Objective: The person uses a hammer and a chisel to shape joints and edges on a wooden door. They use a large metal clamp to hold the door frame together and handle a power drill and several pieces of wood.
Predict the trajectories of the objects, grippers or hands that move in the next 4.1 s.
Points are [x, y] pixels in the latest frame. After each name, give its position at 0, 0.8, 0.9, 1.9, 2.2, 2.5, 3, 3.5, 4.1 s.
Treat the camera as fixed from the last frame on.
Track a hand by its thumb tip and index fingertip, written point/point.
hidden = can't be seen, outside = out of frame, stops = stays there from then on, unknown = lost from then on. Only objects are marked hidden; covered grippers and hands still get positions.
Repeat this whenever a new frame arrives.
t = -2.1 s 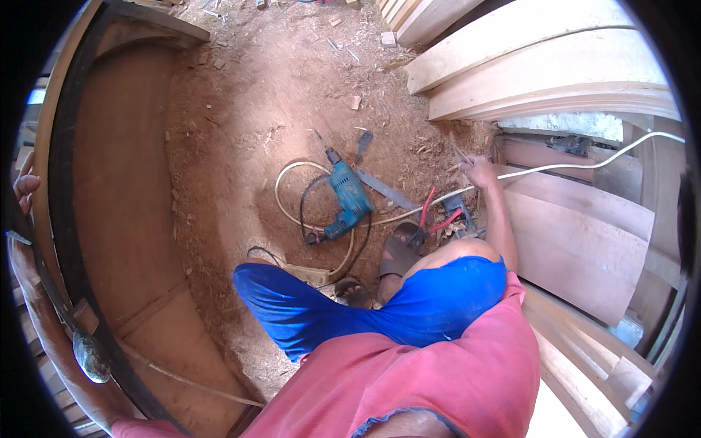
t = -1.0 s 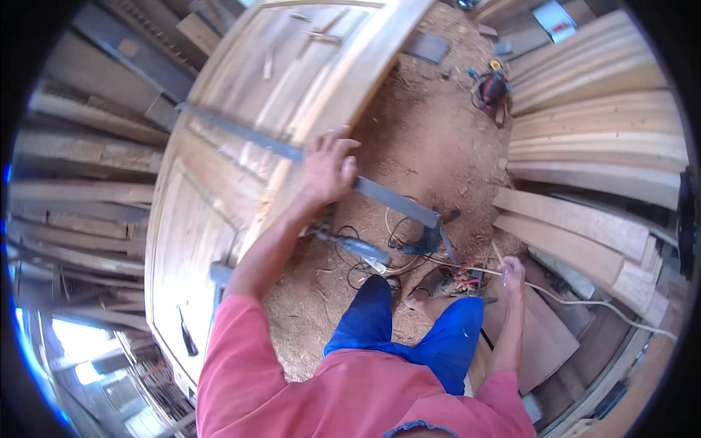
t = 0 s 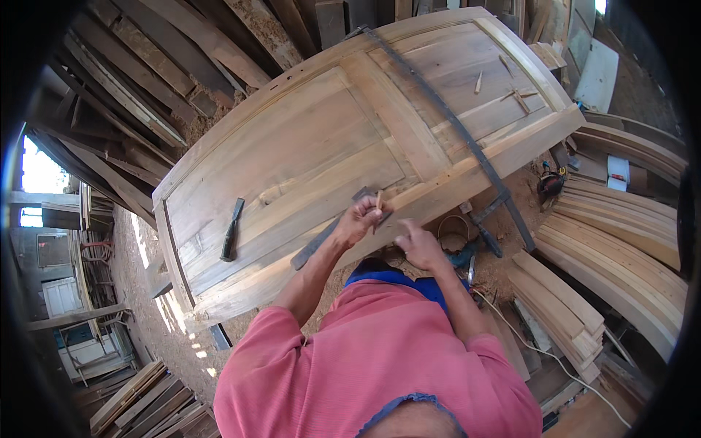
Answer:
dark hatchet-style hammer: [337, 227] [414, 194] [479, 177] [481, 197] [501, 180] [503, 208] [574, 196] [521, 176] [490, 189]
tapered wooden peg: [379, 203] [371, 151] [406, 150] [449, 174] stops
left hand: [380, 212]/[385, 207] [374, 149]/[373, 147] [410, 155]/[409, 150] [442, 182]/[449, 167] [447, 183]/[450, 175] stops
right hand: [399, 240]/[404, 222] [406, 194]/[413, 185] [461, 188]/[481, 180] [473, 197]/[482, 198] [485, 185]/[493, 192] [488, 189]/[496, 187] [530, 158]/[535, 159] [497, 181]/[504, 185] [467, 194]/[475, 197]

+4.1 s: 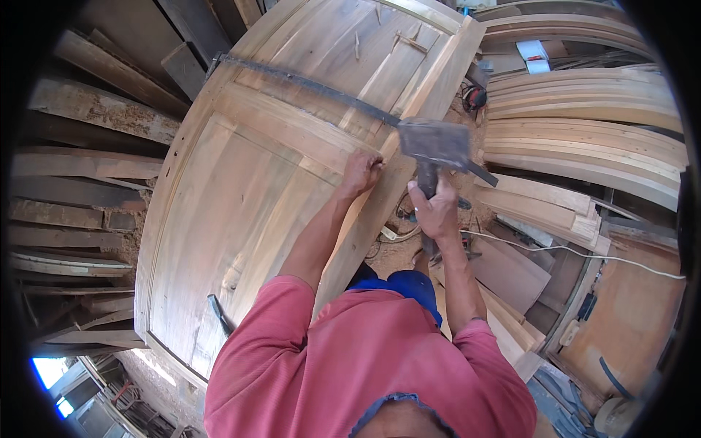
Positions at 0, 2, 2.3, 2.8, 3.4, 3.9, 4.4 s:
dark hatchet-style hammer: [432, 170] [501, 230] [565, 263] [576, 287] [489, 203] [522, 251] [486, 230]
chisel with dark handle: [220, 315] [381, 164] [458, 149] [447, 145] [449, 169] [437, 187] [442, 174]
tapered wooden peg: [380, 163] [397, 172] hidden hidden hidden hidden hidden
left hand: [379, 168]/[379, 164] [385, 161]/[375, 145] [446, 134]/[439, 134] [442, 139]/[433, 138] [442, 181]/[444, 169] [442, 202]/[450, 191] [442, 185]/[445, 169]
right hand: [411, 187]/[420, 183] [479, 242]/[482, 239] [551, 257]/[555, 249] [582, 278]/[586, 271] [477, 204]/[480, 204] [523, 235]/[522, 234] [469, 229]/[469, 226]

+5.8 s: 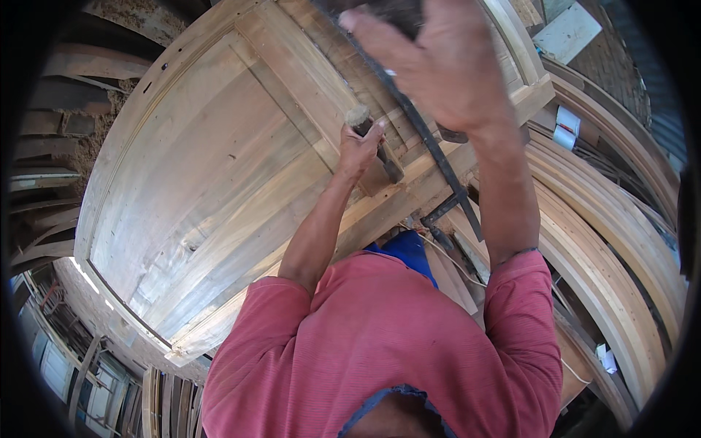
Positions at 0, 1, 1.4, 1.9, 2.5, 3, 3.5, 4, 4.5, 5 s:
dark hatchet-style hammer: [411, 33] [418, 74] [427, 145] [407, 178] [401, 174] [401, 172] [405, 174] [414, 163] [369, 96] [357, 11]
chisel with dark handle: [373, 141] [383, 143] [344, 168] [265, 191] stops
tapered wooden peg: [443, 41] [443, 41] [443, 41] [443, 41] [443, 41] [439, 51] [413, 46] [236, 10] [223, 6] [223, 3]
left hand: [381, 122]/[374, 123] [392, 122]/[383, 124] [349, 130]/[343, 127] [273, 150]/[255, 119] [436, 70]/[440, 57] [427, 38]/[429, 35] [406, 34]/[406, 29] [236, 5]/[233, 8] [222, 4]/[218, 6] [230, 3]/[222, 6]
right hand: [355, 36]/[371, 10] [361, 41]/[368, 26] [420, 166]/[427, 151] [395, 193]/[403, 189] [390, 186]/[401, 190] [390, 187]/[399, 190] [393, 187]/[403, 187] [399, 161]/[401, 162] [351, 115]/[355, 103] [329, 40]/[343, 26]

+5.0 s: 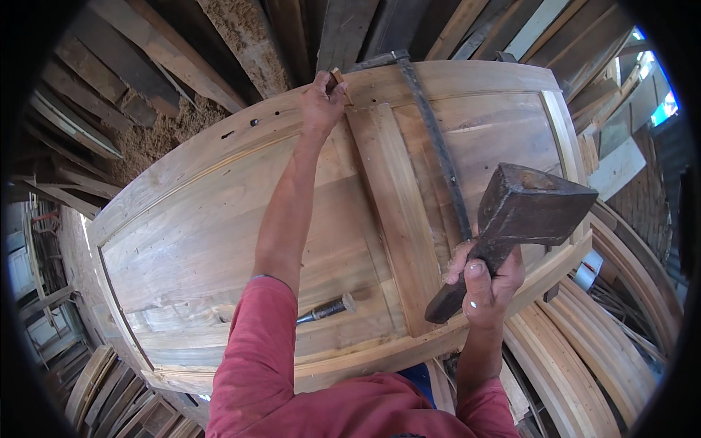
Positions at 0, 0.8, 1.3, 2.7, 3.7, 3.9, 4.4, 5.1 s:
dark hatchet-style hammer: [504, 232] [410, 95] [402, 103] [393, 102] [472, 283] [510, 261] [587, 307] [595, 207]
chisel with dark handle: [323, 311] [323, 311] [323, 311] [323, 311] [344, 275] [400, 173] [402, 69] [397, 69]
tapered wooden peg: [342, 85] [354, 97] stops
left hand: [347, 86]/[337, 85] [357, 105]/[352, 99] [358, 103]/[353, 97] [361, 105]/[357, 99] [352, 278]/[344, 261] [416, 168]/[400, 148] [427, 62]/[419, 52] [421, 65]/[418, 56]
right hand: [474, 261]/[481, 232] [398, 104]/[414, 96] [395, 114]/[411, 111] [389, 123]/[405, 114] [433, 266]/[444, 265] [474, 269]/[478, 268] [588, 304]/[595, 289] [583, 176]/[581, 172]

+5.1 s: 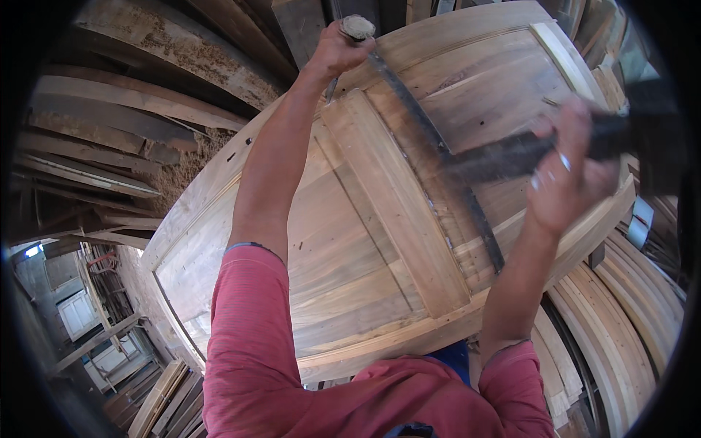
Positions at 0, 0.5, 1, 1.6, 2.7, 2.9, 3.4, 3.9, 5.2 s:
dark hatchet-style hammer: [592, 140] [479, 138] [550, 195] [458, 184] [145, 151] [130, 177] [213, 137] [210, 138] [372, 105]
chisel with dark handle: [344, 55] [382, 94] [381, 90] [316, 48] [231, 146] [232, 148] [238, 148] [240, 148] [239, 162]
left hand: [375, 40]/[370, 33] [417, 101]/[421, 84] [418, 100]/[426, 84] [343, 36]/[330, 28] [271, 120]/[262, 119] [276, 119]/[266, 116] [279, 121]/[271, 117] [280, 117]/[274, 116] [241, 140]/[246, 140]
right hand: [558, 99]/[560, 97] [450, 142]/[460, 140] [533, 172]/[538, 172] [435, 185]/[444, 191] [126, 153]/[130, 124] [125, 181]/[121, 156] [211, 138]/[208, 128] [210, 138]/[207, 130] [364, 113]/[375, 97]

